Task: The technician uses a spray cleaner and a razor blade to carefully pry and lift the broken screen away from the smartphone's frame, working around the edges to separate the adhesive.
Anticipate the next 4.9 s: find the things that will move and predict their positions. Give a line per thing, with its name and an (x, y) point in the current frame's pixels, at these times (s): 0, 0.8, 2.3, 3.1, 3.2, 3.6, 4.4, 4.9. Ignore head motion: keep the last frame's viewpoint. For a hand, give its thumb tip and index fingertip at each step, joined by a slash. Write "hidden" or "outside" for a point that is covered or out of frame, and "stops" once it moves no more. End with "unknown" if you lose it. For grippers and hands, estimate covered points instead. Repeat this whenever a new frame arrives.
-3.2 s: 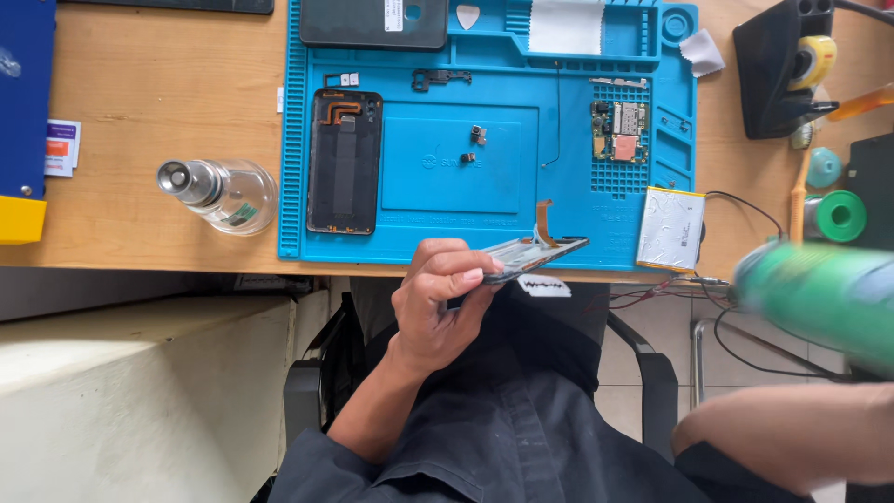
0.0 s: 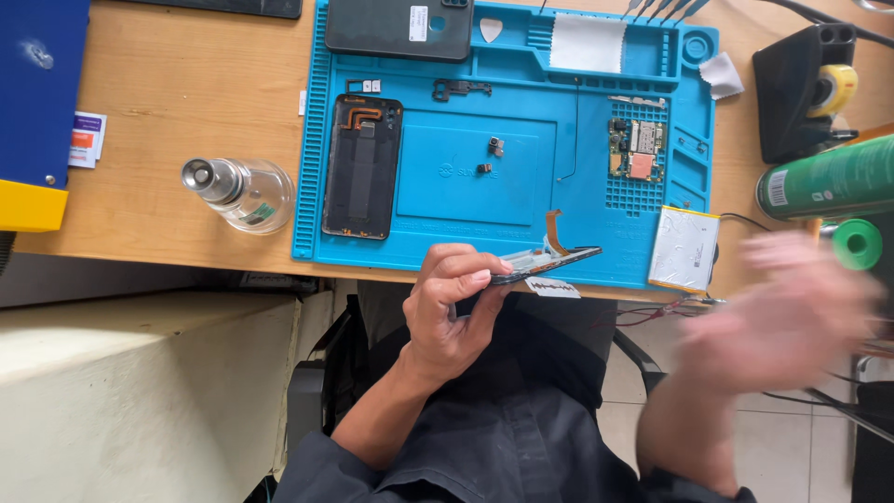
phone screen and frame assembly: (531, 265) (525, 266) (523, 269) (529, 270) (530, 272) (526, 274) (497, 238) (490, 230)
razor blade: (553, 288) (541, 283) (539, 291) (538, 297) (536, 298) (532, 298) hidden hidden
left hand: (508, 285)/(486, 281) (510, 281)/(496, 285) (514, 283)/(497, 286) (518, 289)/(501, 293) (516, 288)/(501, 291) (518, 289)/(500, 292) (449, 239)/(413, 230) (438, 226)/(405, 216)
right hand: (756, 307)/(778, 296) (546, 264)/(544, 272) (537, 270)/(539, 287) (529, 283)/(538, 296) (527, 284)/(537, 296) (527, 286)/(535, 295) (564, 326)/(566, 311) (745, 289)/(746, 289)

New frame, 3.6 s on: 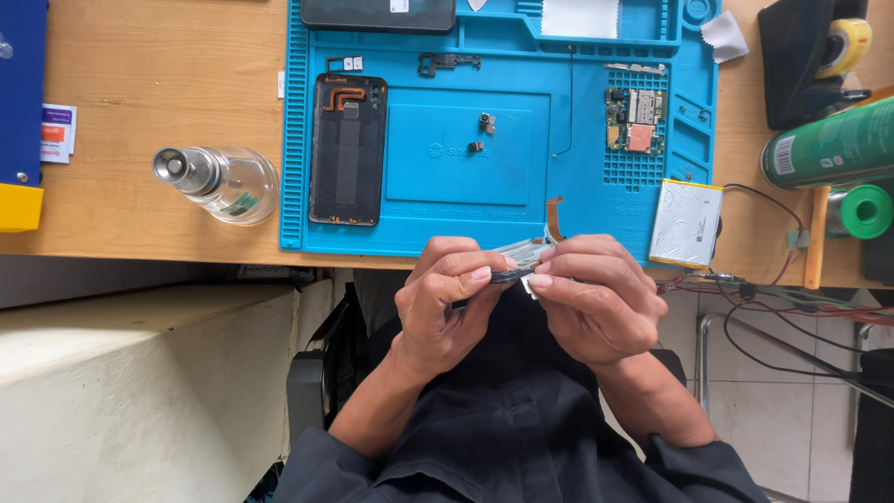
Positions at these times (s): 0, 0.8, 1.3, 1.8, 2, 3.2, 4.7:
phone screen and frame assembly: (521, 260) (492, 222) (484, 214) (485, 216) (487, 216) (490, 217) (495, 229)
thin black plastic pry sheet: hidden hidden hidden (719, 231) (719, 231) (726, 228) (789, 203)
left hand: (513, 276)/(495, 280) (441, 225)/(404, 217) (429, 212)/(395, 203) (432, 215)/(398, 206) (433, 215)/(400, 206) (434, 215)/(403, 206) (442, 235)/(409, 227)
right hand: (523, 272)/(531, 281) (564, 309)/(567, 293) (750, 265)/(752, 265) (737, 231)/(766, 230) (720, 236)/(751, 223) (727, 263)/(730, 205) (784, 222)/(807, 222)

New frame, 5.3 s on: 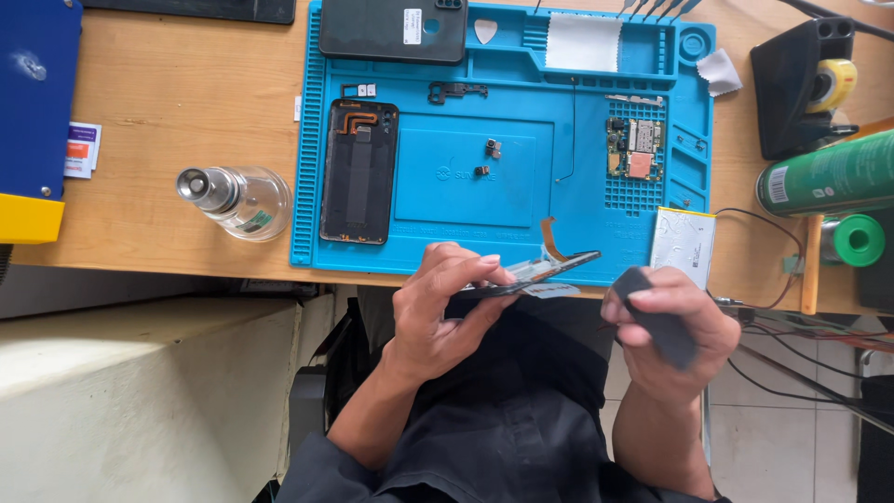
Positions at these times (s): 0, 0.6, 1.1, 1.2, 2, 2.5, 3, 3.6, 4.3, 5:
phone screen and frame assembly: (528, 275) (552, 278) (569, 322) (563, 328) (535, 342) (535, 346) (537, 358) (529, 356) stops
razor blade: (550, 291) (623, 306) (676, 341) (664, 343) (609, 352) (607, 357) (606, 379) (592, 375) (596, 365) (583, 358)
thin black plastic pry sheet: (657, 317) (688, 322) (725, 371) (702, 390) (652, 389) (653, 392) (640, 399) (625, 406) (634, 378) (629, 367)
left hand: (513, 293)/(497, 267) (577, 301)/(553, 271) (589, 330)/(585, 317) (582, 339)/(575, 327) (557, 353)/(544, 338) (555, 356)/(545, 343) (554, 366)/(548, 353) (536, 360)/(540, 351) (552, 355)/(547, 352) (548, 352)/(544, 351)
right hand: (621, 343)/(637, 302) (668, 326)/(676, 310) (713, 372)/(725, 359) (685, 388)/(696, 379) (609, 366)/(620, 365) (611, 370)/(623, 368) (603, 401)/(619, 390) (590, 385)/(605, 380) (584, 359)/(597, 367) (579, 352)/(589, 355)

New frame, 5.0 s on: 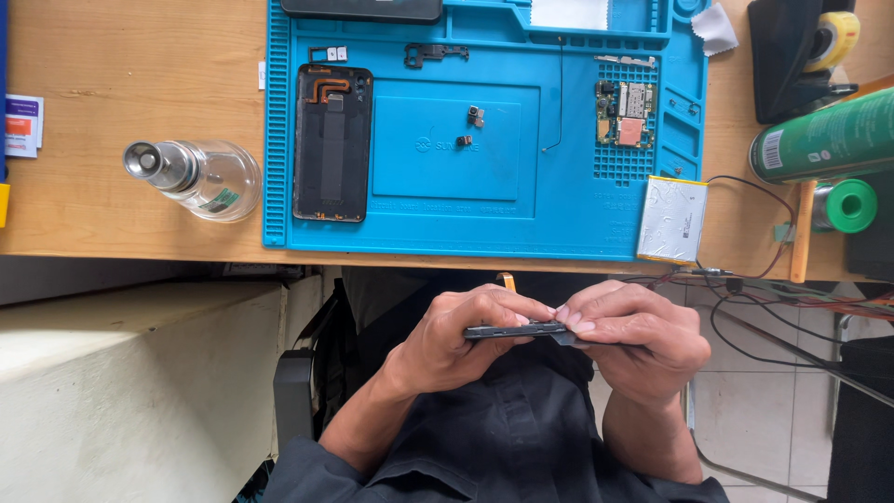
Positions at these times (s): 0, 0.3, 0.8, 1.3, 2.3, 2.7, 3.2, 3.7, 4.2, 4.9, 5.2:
phone screen and frame assembly: (514, 330) (515, 332) (519, 342) (519, 342) (494, 351) (490, 346) (495, 342) (492, 344) (501, 350) stops
razor blade: (566, 340) (565, 343) (569, 364) (563, 358) (605, 194) (593, 188) stops
thin black plastic pry sheet: (615, 345) (613, 348) (608, 370) (606, 362) (542, 397) (521, 389) (514, 374) (574, 382) (576, 399) (600, 371) (602, 371)
left hand: (532, 331)/(527, 331) (531, 332)/(528, 332) (534, 340)/(532, 341) (530, 339)/(533, 340) (490, 362)/(493, 347) (460, 352)/(477, 337) (452, 341)/(477, 331) (505, 355)/(498, 339) (513, 358)/(509, 345) (512, 353)/(505, 340) (512, 351)/(508, 338)
right hand: (563, 331)/(574, 333) (560, 334)/(573, 340) (565, 353)/(578, 364) (562, 352)/(571, 354) (576, 198)/(603, 177) (584, 189)/(611, 161) (616, 397)/(603, 301) (573, 374)/(588, 372) (624, 410)/(605, 403) (599, 376)/(613, 361) (613, 375)/(615, 363)

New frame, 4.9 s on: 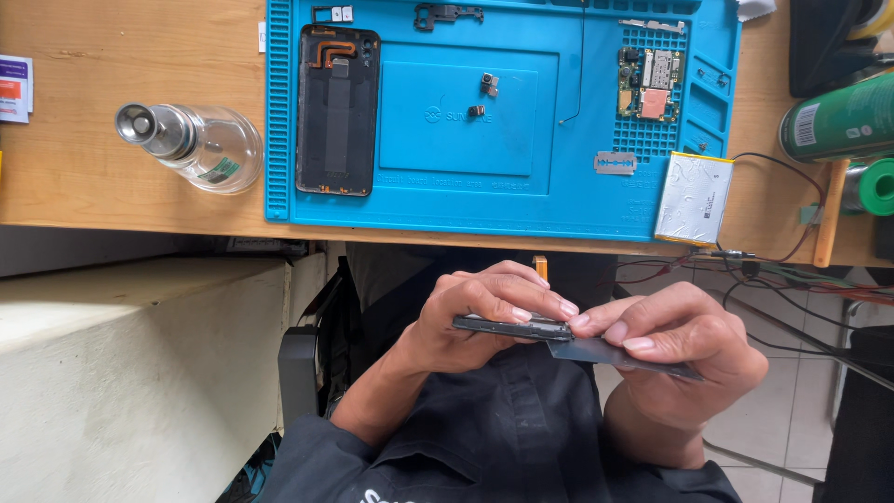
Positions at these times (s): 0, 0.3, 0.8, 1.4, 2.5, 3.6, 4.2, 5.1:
phone screen and frame assembly: (513, 327) (515, 326) (521, 333) (501, 255) (492, 251) (495, 256) (500, 261) (495, 265)
razor blade: (616, 163) (616, 163) (616, 163) (616, 163) hidden (533, 289) (535, 292) (542, 291)
thin black plastic pry sheet: (622, 358) (622, 359) (640, 363) (652, 278) (648, 188) (638, 186) stops
left hand: (526, 337)/(520, 323) (526, 335)/(523, 321) (533, 340)/(528, 327) (503, 277)/(477, 262) (499, 271)/(479, 252) (501, 280)/(487, 263) (504, 287)/(496, 272) (502, 282)/(497, 270)
right hand: (616, 362)/(632, 347) (631, 361)/(634, 349) (663, 364)/(657, 359) (608, 260)/(662, 274) (612, 175)/(626, 159) (533, 285)/(545, 282) (540, 293)/(545, 288) (543, 291)/(546, 285)

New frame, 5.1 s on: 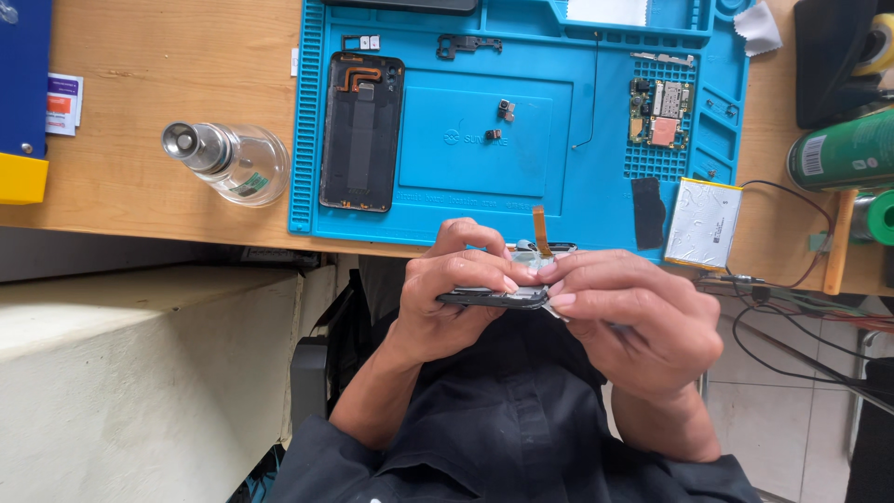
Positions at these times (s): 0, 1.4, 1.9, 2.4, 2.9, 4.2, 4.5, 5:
phone screen and frame assembly: (508, 284) (517, 283) (521, 283) (527, 290) stops
razor blade: (553, 310) (558, 316) (561, 310) (582, 315) (574, 327) (588, 321) stops
left hand: (515, 300)/(511, 288) (533, 288)/(526, 290) (533, 290)/(528, 288) (534, 304)/(532, 293) (532, 303)/(531, 294) (533, 306)/(522, 294) stops
right hand: (554, 310)/(557, 305) (552, 307)/(560, 322) (560, 303)/(562, 313) (577, 311)/(591, 305) (585, 323)/(584, 320) (622, 216)/(660, 198) (634, 215)/(659, 204) (640, 217)/(670, 198)

